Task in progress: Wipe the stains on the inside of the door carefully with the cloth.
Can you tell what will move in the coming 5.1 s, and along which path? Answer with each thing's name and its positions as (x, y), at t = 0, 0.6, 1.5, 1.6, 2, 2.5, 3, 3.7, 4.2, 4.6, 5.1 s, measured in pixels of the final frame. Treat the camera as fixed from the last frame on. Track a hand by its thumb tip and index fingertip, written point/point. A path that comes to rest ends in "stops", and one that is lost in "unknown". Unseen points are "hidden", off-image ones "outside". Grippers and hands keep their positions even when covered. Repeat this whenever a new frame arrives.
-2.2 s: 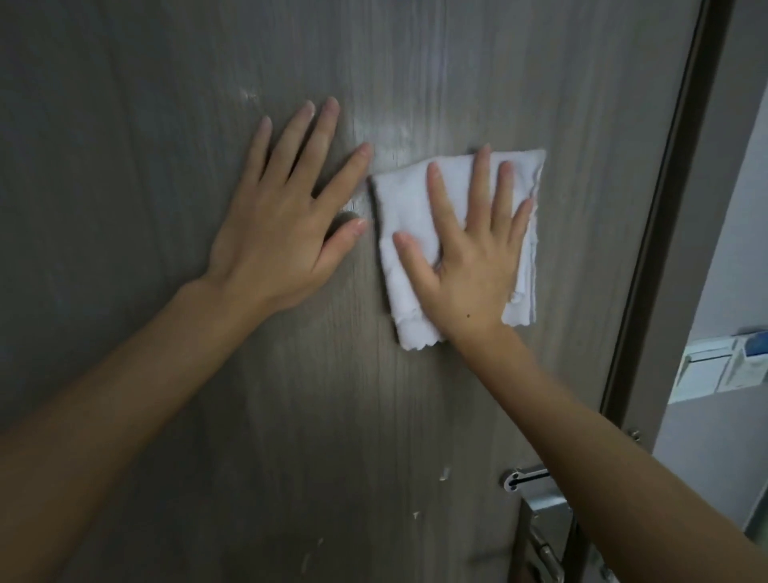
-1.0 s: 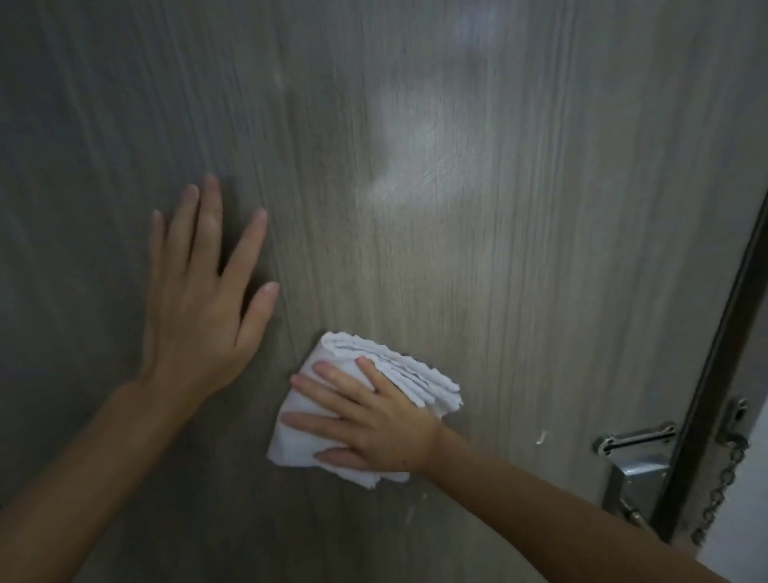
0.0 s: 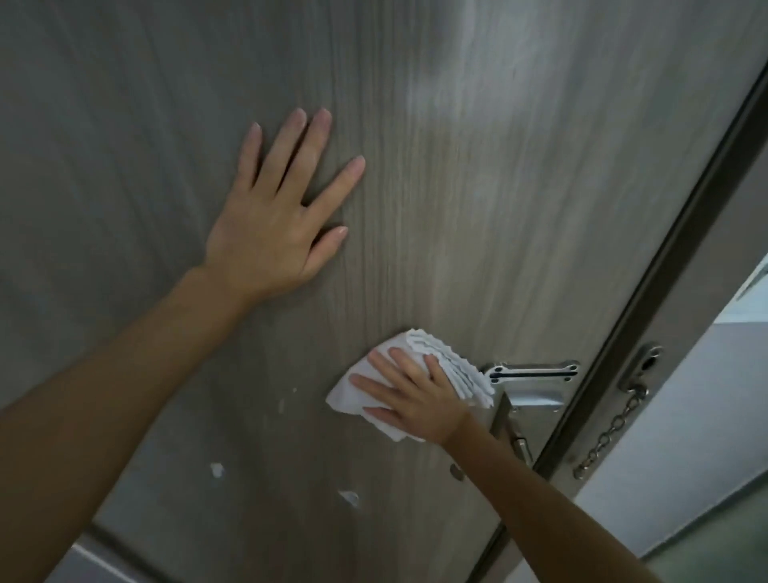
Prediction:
white folded cloth: (406, 385) (464, 281) (492, 323) (455, 339) (392, 378) (326, 400) (309, 430) (337, 451) (351, 473) (348, 494) (368, 498)
left hand: (345, 212)/(354, 142) (345, 213)/(349, 141) (344, 215)/(352, 143) (345, 216)/(351, 143) (336, 216)/(340, 151) (234, 399)/(220, 364) (218, 420)/(205, 393) (221, 422)/(205, 393) (230, 442)/(207, 396) (316, 471)/(313, 439) (324, 450)/(319, 421)
right hand: (366, 396)/(356, 364) (411, 268)/(445, 219) (490, 289)/(540, 284) (436, 303)/(486, 285) (352, 358)/(379, 325) (284, 390)/(291, 358) (262, 435)/(259, 401) (299, 449)/(293, 414) (316, 465)/(323, 438) (326, 501)/(308, 484) (339, 487)/(348, 464)

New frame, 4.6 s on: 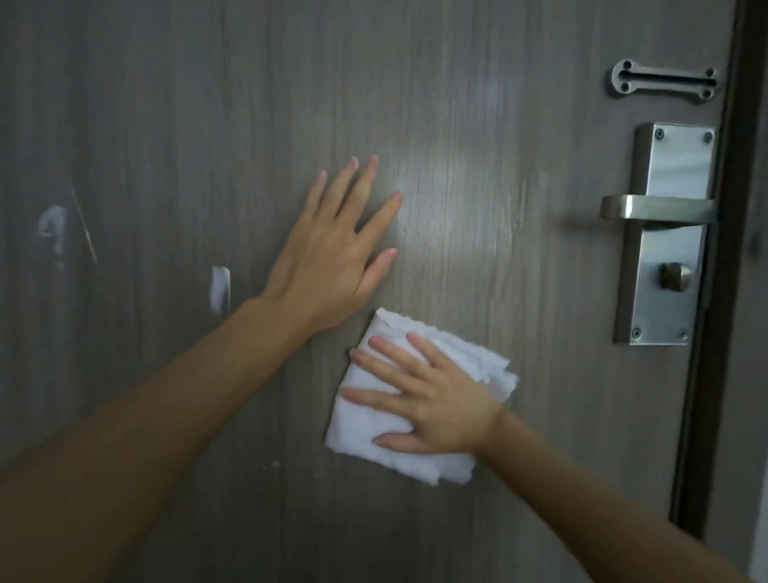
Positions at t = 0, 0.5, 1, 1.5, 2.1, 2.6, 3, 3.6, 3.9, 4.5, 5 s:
white folded cloth: (415, 398) (459, 362) (492, 334) (473, 408) (479, 349) (522, 430) (515, 556) (510, 449) (474, 449) (511, 178) (428, 418)
left hand: (392, 242)/(391, 185) (399, 231)/(396, 179) (400, 235)/(395, 177) (402, 238)/(396, 175) (404, 241)/(397, 176) (416, 251)/(413, 195) (485, 358)/(497, 305) (481, 355)/(493, 305) (486, 352)/(498, 303) (404, 219)/(397, 154) (403, 242)/(401, 191)
right hand: (375, 425)/(349, 374) (408, 350)/(425, 297) (435, 336)/(443, 280) (414, 430)/(417, 366) (426, 338)/(455, 283) (466, 439)/(472, 384) (458, 547)/(479, 495) (463, 431)/(490, 387) (434, 468)/(423, 417) (462, 150)/(502, 102) (375, 412)/(387, 359)

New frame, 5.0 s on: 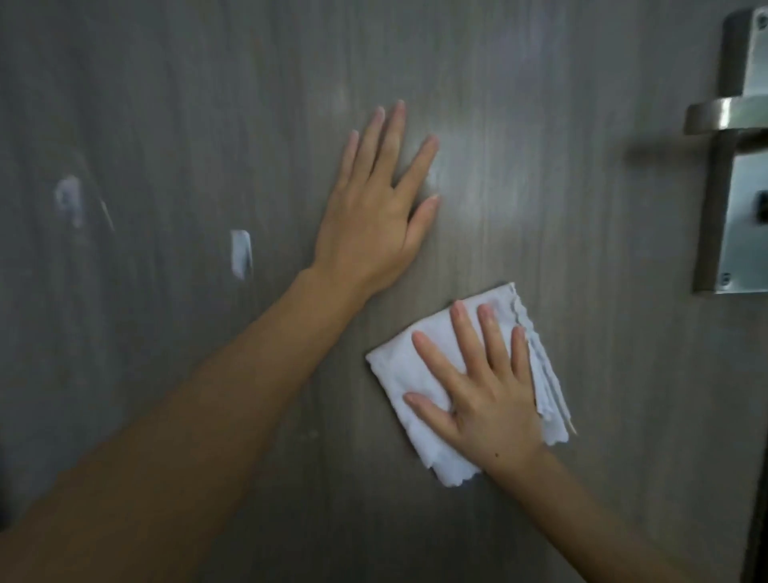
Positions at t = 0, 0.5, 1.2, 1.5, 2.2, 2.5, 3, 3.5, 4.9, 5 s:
white folded cloth: (472, 383) (411, 425) (389, 408) (340, 456) (499, 423) (460, 562) (534, 472) outside (402, 295) (395, 279)
left hand: (435, 188)/(431, 129) (214, 377)/(173, 329) (204, 384)/(165, 340) (203, 384)/(165, 340) (335, 475)/(306, 425) (334, 467)/(306, 424) (333, 462)/(306, 421) (326, 467)/(299, 428) (169, 414)/(127, 376) (132, 396)/(85, 360)
right hand: (413, 379)/(423, 323) (354, 416)/(370, 363) (334, 432)/(327, 369) (289, 466)/(286, 411) (440, 424)/(450, 371) (423, 582)/(401, 537) (479, 484)/(482, 433) outside (352, 304)/(357, 240) (344, 279)/(361, 216)

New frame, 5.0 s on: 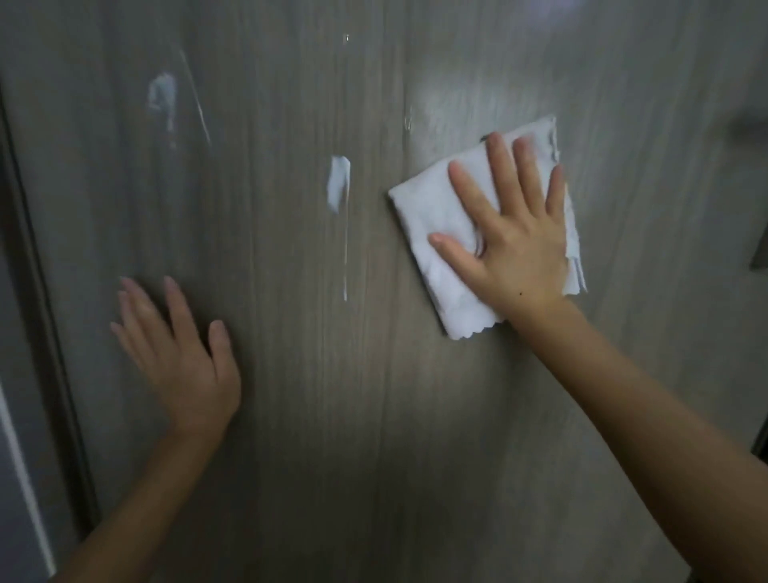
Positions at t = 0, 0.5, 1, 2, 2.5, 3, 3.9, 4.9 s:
white folded cloth: (490, 226) (346, 391) (483, 265) (434, 194) (381, 265) (376, 166) (385, 108) (262, 106)
left hand: (212, 317)/(166, 277) (204, 317)/(155, 277) (207, 318)/(158, 276) (205, 318)/(157, 279) (203, 319)/(155, 278) (204, 319)/(157, 282) (202, 316)/(155, 276) (144, 261)/(131, 204)
right hand: (438, 221)/(462, 158) (307, 410)/(289, 360) (434, 262)/(460, 200) (380, 189)/(405, 121) (338, 295)/(309, 236) (323, 170)/(329, 94) (330, 105)/(345, 28) (189, 92)/(199, 11)

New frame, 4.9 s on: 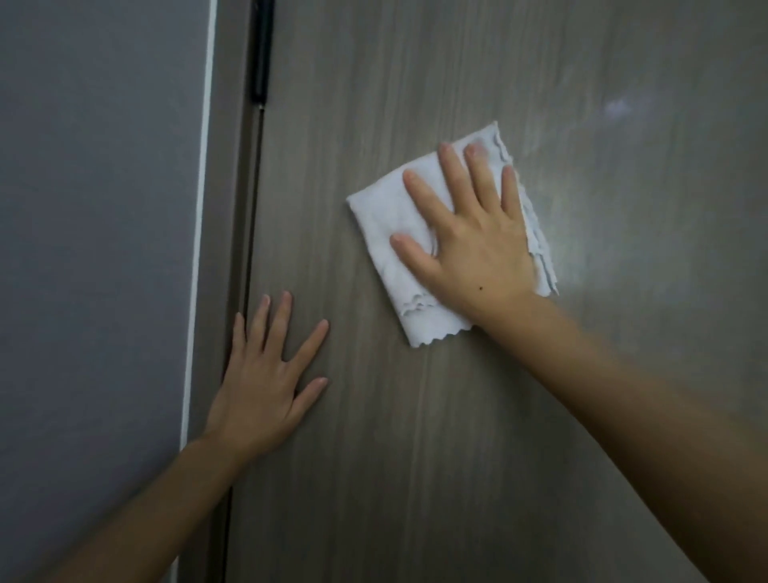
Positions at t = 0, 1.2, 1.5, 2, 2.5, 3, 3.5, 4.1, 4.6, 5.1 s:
white folded cloth: (454, 236) (395, 339) (396, 294) (347, 293) (368, 391) (463, 287) (540, 327) (477, 296) (460, 231) (461, 356)
left hand: (327, 362)/(320, 309) (323, 375)/(281, 302) (321, 390)/(285, 310) (306, 338)/(269, 263) (289, 312)/(265, 259) (319, 350)/(307, 292) (327, 348)/(308, 295) stops
right hand: (399, 227)/(414, 167) (347, 357)/(339, 294) (353, 318)/(339, 255) (293, 315)/(290, 249) (332, 414)/(306, 355) (415, 284)/(429, 223) (492, 343)/(482, 277) (422, 301)/(443, 233) (410, 254)/(413, 178) (412, 368)/(420, 295)

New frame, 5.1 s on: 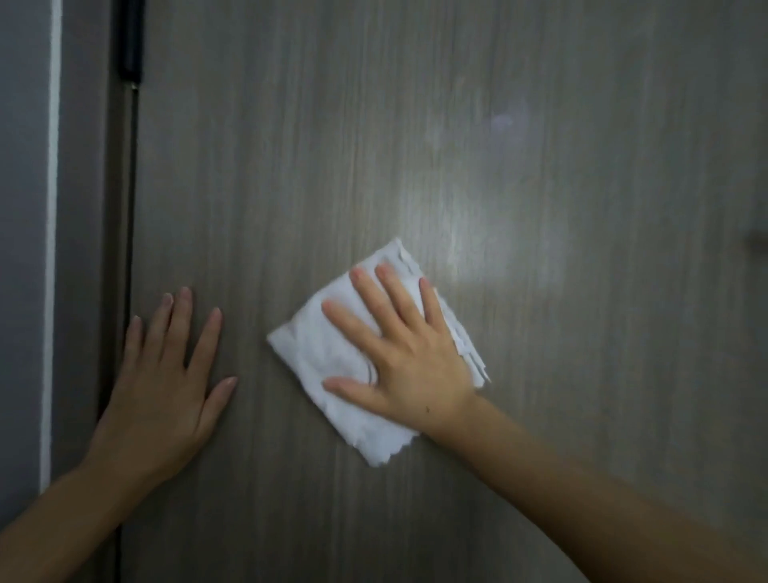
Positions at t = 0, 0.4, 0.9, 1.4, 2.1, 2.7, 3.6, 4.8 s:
white folded cloth: (379, 353) (537, 350) (534, 262) (531, 330) (493, 397) (605, 227) (608, 243) (667, 379)
left hand: (240, 358)/(207, 304) (244, 367)/(198, 317) (403, 298)/(378, 234) (403, 295)/(381, 236) (431, 295)/(414, 235) (491, 260)/(474, 201) (489, 262)/(473, 204) (558, 312)/(554, 250)
right hand: (331, 371)/(335, 295) (490, 371)/(482, 298) (486, 259)/(510, 197) (499, 360)/(464, 302) (459, 420)/(439, 357) (566, 219)/(591, 163) (570, 234)/(595, 181) (608, 388)/(644, 321)

